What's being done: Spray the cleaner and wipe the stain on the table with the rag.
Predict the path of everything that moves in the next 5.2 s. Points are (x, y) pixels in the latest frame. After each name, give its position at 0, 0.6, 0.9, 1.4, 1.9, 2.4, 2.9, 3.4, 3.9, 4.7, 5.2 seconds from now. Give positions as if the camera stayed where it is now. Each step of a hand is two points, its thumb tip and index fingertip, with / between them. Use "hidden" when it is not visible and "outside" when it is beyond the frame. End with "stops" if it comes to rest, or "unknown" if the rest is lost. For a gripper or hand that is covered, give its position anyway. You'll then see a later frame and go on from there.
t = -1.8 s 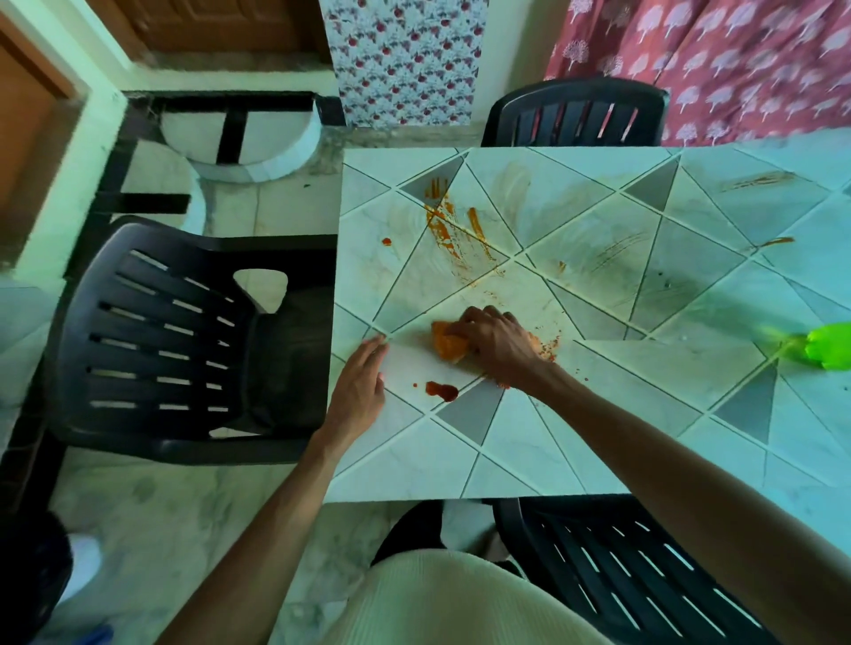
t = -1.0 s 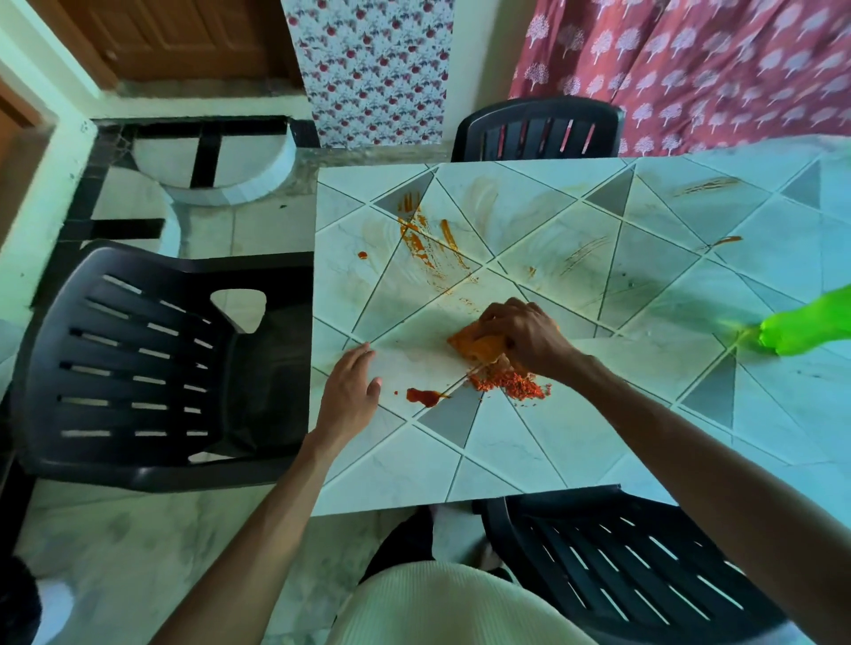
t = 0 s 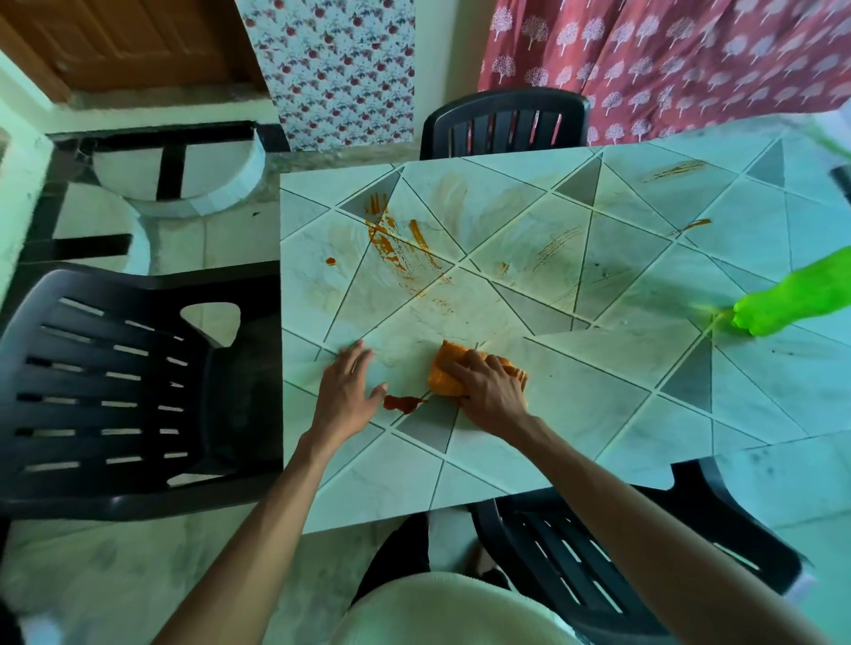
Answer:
orange rag: (455, 370) (462, 375) (526, 358) (478, 396) (399, 412) (378, 441) (436, 445) (478, 452) (394, 447) (502, 445) (430, 466)
pile of red food scraps: (473, 403) (456, 431) (455, 427) (453, 427) (398, 442) (398, 455) (397, 469) (397, 469) (376, 465) (385, 482) (385, 482)
left hand: (385, 383)/(369, 350) (383, 386)/(366, 352) (381, 398)/(363, 365) (367, 448)/(344, 414) (357, 469)/(338, 432) (335, 477)/(328, 440) (338, 477)/(328, 440) (343, 477)/(333, 439) (341, 477)/(330, 439) (421, 430)/(423, 415) (351, 482)/(350, 465)
right hand: (453, 391)/(444, 360) (476, 382)/(457, 353) (538, 364)/(527, 339) (475, 411)/(474, 381) (396, 435)/(398, 393) (378, 469)/(371, 423) (438, 440)/(421, 404) (476, 449)/(476, 417) (401, 457)/(400, 410) (518, 419)/(517, 413) (438, 432)/(437, 420)

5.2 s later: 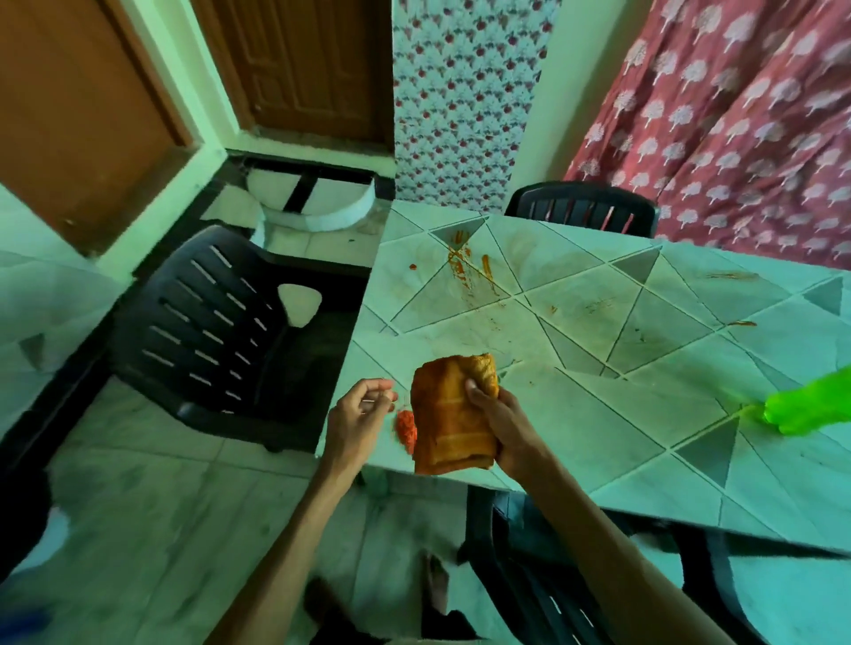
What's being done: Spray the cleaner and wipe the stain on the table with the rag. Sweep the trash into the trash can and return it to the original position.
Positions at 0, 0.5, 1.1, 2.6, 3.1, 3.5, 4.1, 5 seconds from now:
orange rag: (452, 414) (150, 457) outside outside outside (66, 616) (316, 517) (421, 356)
trash can with black liner: (23, 521) (23, 521) (23, 521) outside (19, 504) (175, 529) (275, 519) (353, 564)
left hand: (394, 390)/(394, 386) (16, 510)/(39, 497) outside outside outside outside (145, 599)/(155, 551) outside/(292, 628)
right hand: (467, 383)/(467, 384) (142, 424)/(167, 425) outside outside outside (62, 600)/(104, 580) (321, 501)/(340, 493) (412, 339)/(418, 331)

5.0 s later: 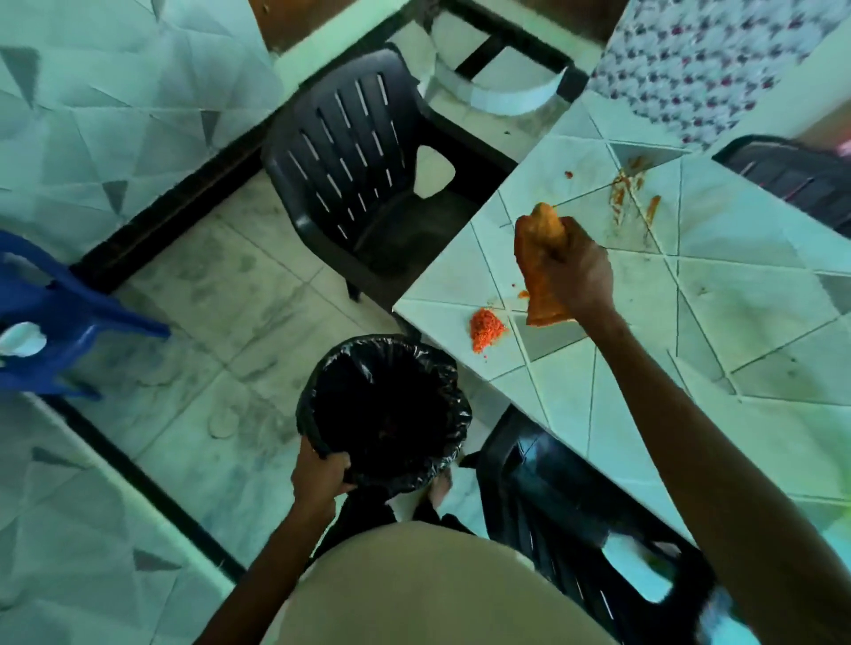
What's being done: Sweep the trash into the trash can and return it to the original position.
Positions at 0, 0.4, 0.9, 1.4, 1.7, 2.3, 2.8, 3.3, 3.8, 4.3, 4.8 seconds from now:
orange rag: (539, 263) (493, 278) (433, 350) (558, 332) (499, 336) (535, 362) (477, 342) (419, 342) (496, 342) (424, 348) (602, 391)
trash can with black liner: (384, 412) (409, 406) (402, 409) (405, 411) (409, 413) (410, 414) (403, 408) (376, 388) (377, 386) (372, 388) (426, 431)
pile of red food scraps: (485, 328) (485, 328) (435, 383) hidden hidden hidden hidden hidden hidden hidden hidden
left hand: (346, 462)/(324, 425) (369, 457)/(345, 421) (361, 456)/(340, 412) (361, 458)/(342, 418) (364, 463)/(346, 423) (364, 466)/(350, 426) (356, 457)/(341, 415) (331, 434)/(314, 389) (327, 430)/(314, 389) (324, 433)/(313, 390) (370, 469)/(363, 429)
right hand: (539, 241)/(549, 236) (498, 296)/(496, 272) (451, 367)/(427, 339) (571, 322)/(566, 293) (491, 349)/(497, 330) (550, 354)/(545, 322) (481, 361)/(496, 334) (426, 350)/(431, 315) (507, 364)/(512, 327) (440, 353)/(432, 319) (616, 392)/(624, 363)

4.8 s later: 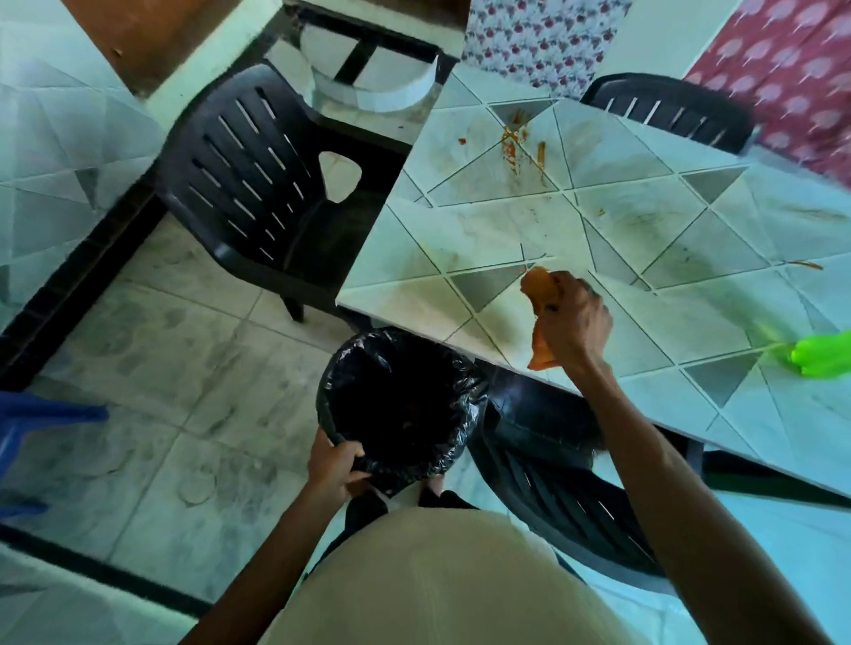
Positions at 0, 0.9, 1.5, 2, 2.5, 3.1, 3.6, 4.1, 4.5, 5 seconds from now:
orange rag: (543, 313) (471, 332) (480, 293) (486, 265) (421, 325) (380, 311) (224, 334) (83, 270) (35, 254) (77, 307)
trash can with black liner: (402, 404) (410, 406) (398, 402) (394, 401) (389, 398) (349, 391) (235, 385) (68, 317) (20, 295) (73, 333)
left hand: (359, 455)/(341, 423) (368, 454)/(349, 421) (356, 450)/(337, 417) (349, 445)/(336, 416) (341, 443)/(325, 410) (283, 437)/(275, 403) (155, 435)/(147, 403) outside outside (22, 359)/(15, 358)
right hand: (553, 309)/(553, 283) (472, 318)/(469, 294) unknown

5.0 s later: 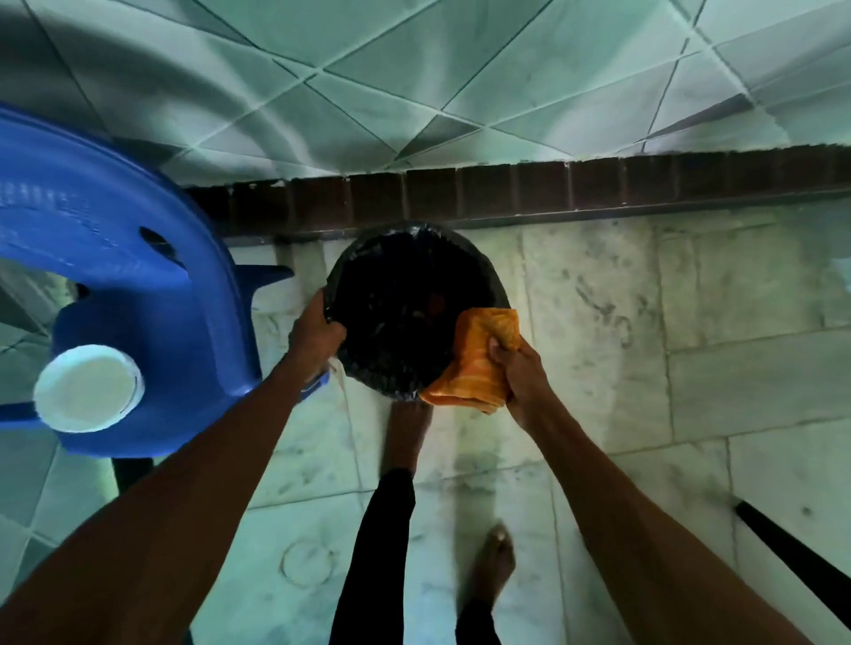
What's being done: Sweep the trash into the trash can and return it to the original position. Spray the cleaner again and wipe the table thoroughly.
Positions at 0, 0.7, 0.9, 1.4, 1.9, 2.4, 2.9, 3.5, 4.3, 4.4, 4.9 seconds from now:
orange rag: (475, 359) (466, 325) (510, 343) hidden hidden hidden hidden hidden hidden hidden hidden
trash can with black liner: (412, 310) (396, 287) stops
left hand: (338, 333)/(331, 293) (332, 292)/(289, 258) (396, 300)/(398, 287) unknown
right hand: (485, 344)/(491, 332) (478, 311)/(484, 294) (529, 325)/(529, 314) unknown

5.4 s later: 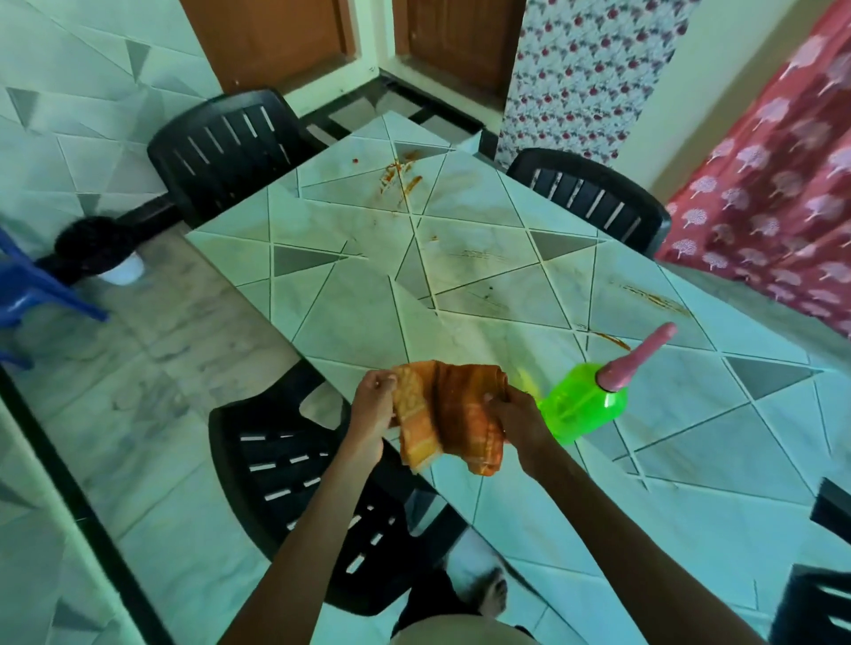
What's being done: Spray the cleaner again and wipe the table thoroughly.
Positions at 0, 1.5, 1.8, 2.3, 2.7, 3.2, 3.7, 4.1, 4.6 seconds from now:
orange rag: (448, 414) (441, 385) (434, 391) (424, 376) (422, 360) (425, 359) (422, 320) (419, 317) (427, 333)
left hand: (391, 377)/(396, 378) (379, 360)/(380, 361) (374, 365)/(370, 367) (372, 326)/(375, 322) (375, 331)/(368, 310) (371, 351)/(364, 351) (356, 317)/(358, 298) (351, 290)/(343, 287) (419, 289)/(411, 269)
right hand: (482, 401)/(477, 396) (478, 339)/(470, 336) (475, 347)/(469, 347) (478, 339)/(472, 336) (477, 332)/(468, 304) (471, 358)/(479, 364) (482, 326)/(482, 304) (478, 300)/(490, 297) (444, 304)/(438, 316)

